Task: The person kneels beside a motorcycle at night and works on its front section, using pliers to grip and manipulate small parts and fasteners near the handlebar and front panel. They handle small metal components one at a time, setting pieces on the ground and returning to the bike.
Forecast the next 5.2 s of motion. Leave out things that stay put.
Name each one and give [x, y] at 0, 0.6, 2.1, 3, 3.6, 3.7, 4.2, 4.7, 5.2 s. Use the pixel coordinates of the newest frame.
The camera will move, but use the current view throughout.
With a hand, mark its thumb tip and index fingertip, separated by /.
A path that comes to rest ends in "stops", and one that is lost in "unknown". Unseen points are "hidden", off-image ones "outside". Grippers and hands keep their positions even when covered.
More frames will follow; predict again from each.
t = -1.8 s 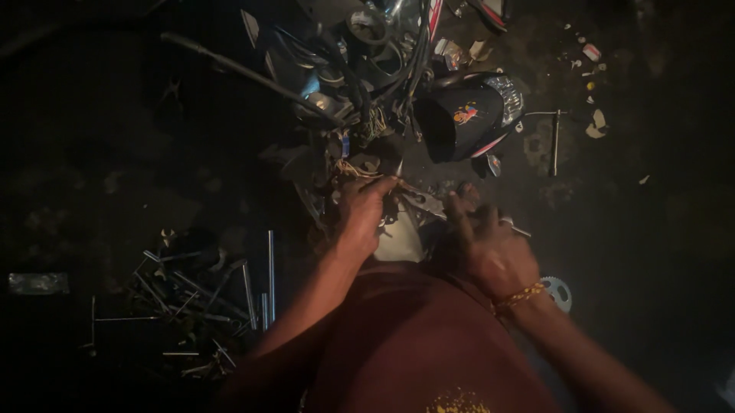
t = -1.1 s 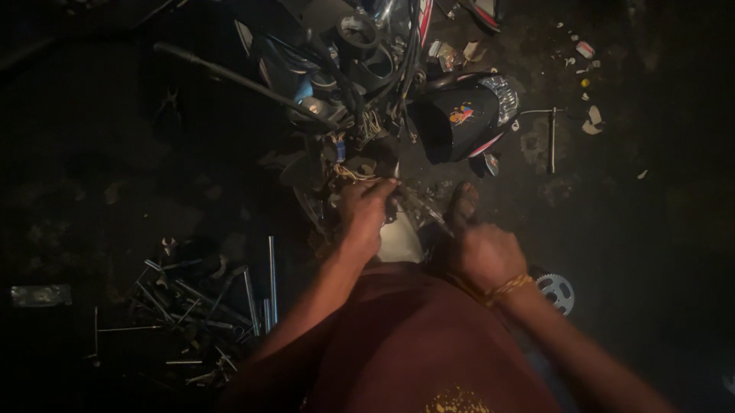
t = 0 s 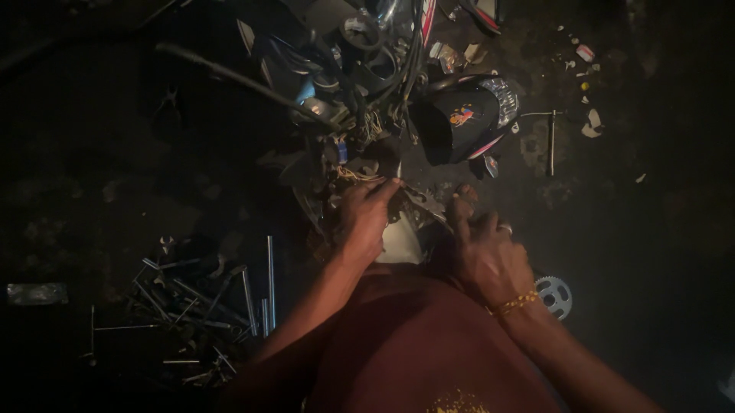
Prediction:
metal pliers: [439, 213] [436, 231] [439, 215] [436, 221] [428, 235] [430, 237] [436, 222] [434, 224] [444, 240]
left hand: [397, 182]/[401, 180] [390, 181]/[394, 183] [399, 195]/[392, 193] [398, 195]/[396, 194] [396, 196]/[395, 192] [397, 194]/[395, 189] [396, 190]/[396, 190] [396, 190]/[392, 189] [392, 196]/[390, 197]
right hand: [466, 243]/[462, 198] [452, 240]/[445, 262] [469, 236]/[454, 199] [471, 253]/[451, 203] [451, 260]/[448, 252] [447, 253]/[442, 270] [475, 254]/[461, 202] [471, 252]/[463, 206] [468, 268]/[461, 279]

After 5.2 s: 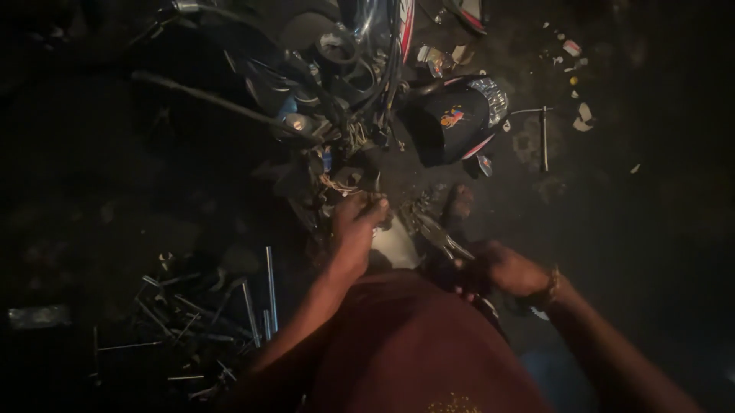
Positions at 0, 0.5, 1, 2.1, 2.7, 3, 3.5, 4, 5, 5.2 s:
metal pliers: [443, 241] [487, 258] hidden [498, 236] stops
black wiring harness with connectors: [359, 194] [347, 201] [346, 208] [344, 202] [332, 214] [332, 214] [339, 215] [351, 207] [368, 203] [359, 205]
left hand: [386, 202]/[384, 202] [363, 208]/[369, 207] [361, 212]/[365, 213] [369, 212]/[369, 217] [349, 220]/[351, 219] [340, 227]/[338, 210] [344, 229]/[349, 224] [363, 221]/[359, 215] [363, 215]/[360, 209] [368, 221]/[362, 212]
right hand: [468, 267]/[462, 279] [494, 289]/[494, 289] [505, 320]/[504, 326] [465, 292]/[463, 285] [456, 214]/[447, 232] [355, 93]/[353, 76] [405, 233]/[408, 230] [392, 201]/[390, 203] [373, 208]/[381, 194] [373, 217]/[374, 202]

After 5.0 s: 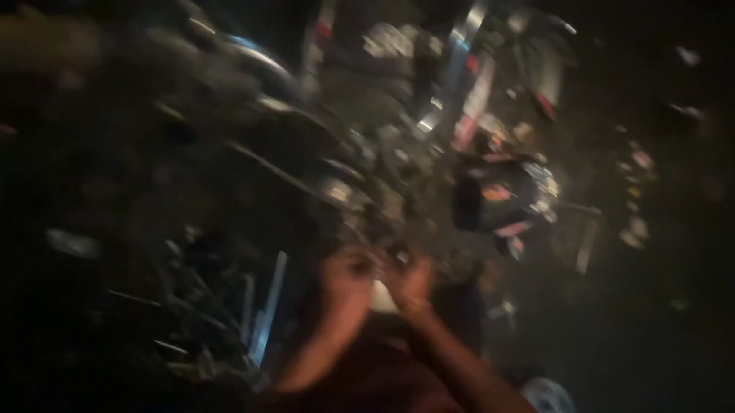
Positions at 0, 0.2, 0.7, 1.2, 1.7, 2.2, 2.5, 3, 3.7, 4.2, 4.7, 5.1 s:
black wiring harness with connectors: [377, 255] [369, 257] [370, 264] [379, 277] [380, 277] [383, 280] [385, 279] [382, 278] [379, 276] stops
left hand: [371, 269]/[369, 262] [374, 277]/[371, 266] [367, 274]/[371, 264] [391, 299]/[385, 266] [375, 268]/[377, 265] [374, 277]/[382, 270] [385, 285]/[382, 271] [382, 283]/[385, 269] [374, 283]/[381, 270] [374, 283]/[382, 274] [366, 283]/[377, 268] [371, 282]/[374, 275]
right hand: [380, 259]/[391, 246] [379, 272]/[383, 256] [411, 282]/[407, 271] [394, 306]/[392, 295] [395, 312]/[399, 292] [401, 308]/[398, 293] [397, 304]/[396, 293] [392, 304]/[395, 292] [391, 304]/[389, 290] [386, 305]/[385, 294] [388, 300]/[394, 291] [385, 298]/[391, 287]

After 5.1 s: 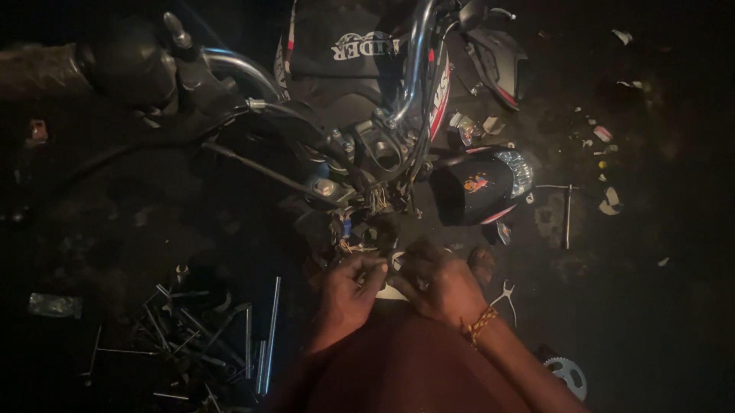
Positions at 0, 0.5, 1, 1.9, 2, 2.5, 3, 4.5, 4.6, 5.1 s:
black wiring harness with connectors: [388, 259] [387, 262] [389, 261] [388, 263] [389, 262] [383, 254] [376, 241] [385, 252] [388, 252] [385, 235]
left hand: [382, 269]/[385, 263] [381, 272]/[381, 257] [382, 261]/[384, 260] [384, 267]/[383, 263] [382, 267]/[383, 266] [374, 267]/[371, 257] [371, 266]/[369, 254] [367, 273]/[367, 266] [372, 272]/[369, 259] [396, 259]/[386, 242]
right hand: [396, 282]/[402, 272] [401, 286]/[402, 281] [393, 283]/[400, 272] [399, 285]/[403, 283] [402, 285]/[406, 286] [400, 263]/[408, 240] [398, 234]/[403, 225] [397, 274]/[401, 261] [401, 268]/[405, 257] [387, 237]/[397, 238]

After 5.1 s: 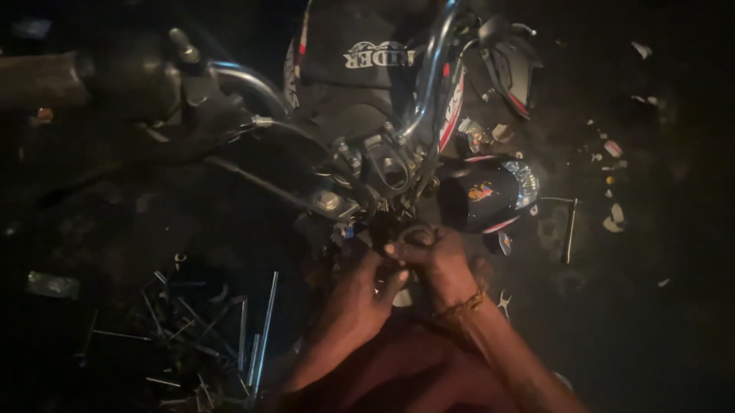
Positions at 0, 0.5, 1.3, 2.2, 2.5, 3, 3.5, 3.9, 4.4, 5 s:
black wiring harness with connectors: [390, 245] [384, 248] [370, 253] [372, 261] [372, 260] [371, 250] [371, 241] [381, 241] [382, 251] [383, 251]
left hand: [400, 272]/[391, 252] [382, 260]/[393, 265] [364, 261]/[370, 257] [363, 272]/[370, 264] [360, 273]/[363, 263] [368, 275]/[370, 267] [367, 265]/[366, 248] [374, 268]/[375, 254] [373, 268]/[367, 252] [376, 281]/[374, 267]
right hand: [392, 248]/[403, 250] [389, 241]/[402, 242] [420, 265]/[397, 267] [386, 278]/[374, 284] [390, 282]/[384, 284] [384, 256]/[381, 247] [381, 248]/[383, 253] [382, 267]/[383, 253] [406, 274]/[387, 245] [401, 256]/[391, 238]

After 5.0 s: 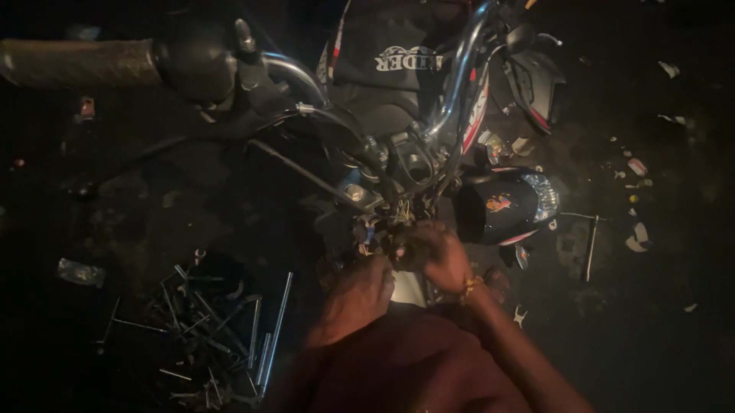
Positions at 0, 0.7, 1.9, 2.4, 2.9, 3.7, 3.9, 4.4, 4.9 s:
black wiring harness with connectors: [395, 248] [393, 240] [403, 235] [392, 253] [391, 245] [409, 228] [409, 233] [406, 234] [399, 245]
left hand: [388, 276]/[385, 263] [387, 272]/[394, 257] [396, 248]/[393, 233] [380, 265]/[388, 264] [395, 266]/[394, 261] [401, 269]/[404, 230] [407, 263]/[400, 234] [402, 251]/[396, 240] [401, 269]/[403, 253]
right hand: [412, 253]/[403, 235] [406, 249]/[383, 223] [402, 258]/[405, 245] [412, 269]/[398, 253] [412, 246]/[393, 238] [419, 243]/[404, 234] [425, 252]/[411, 245] [419, 258]/[402, 246] [426, 251]/[404, 245]

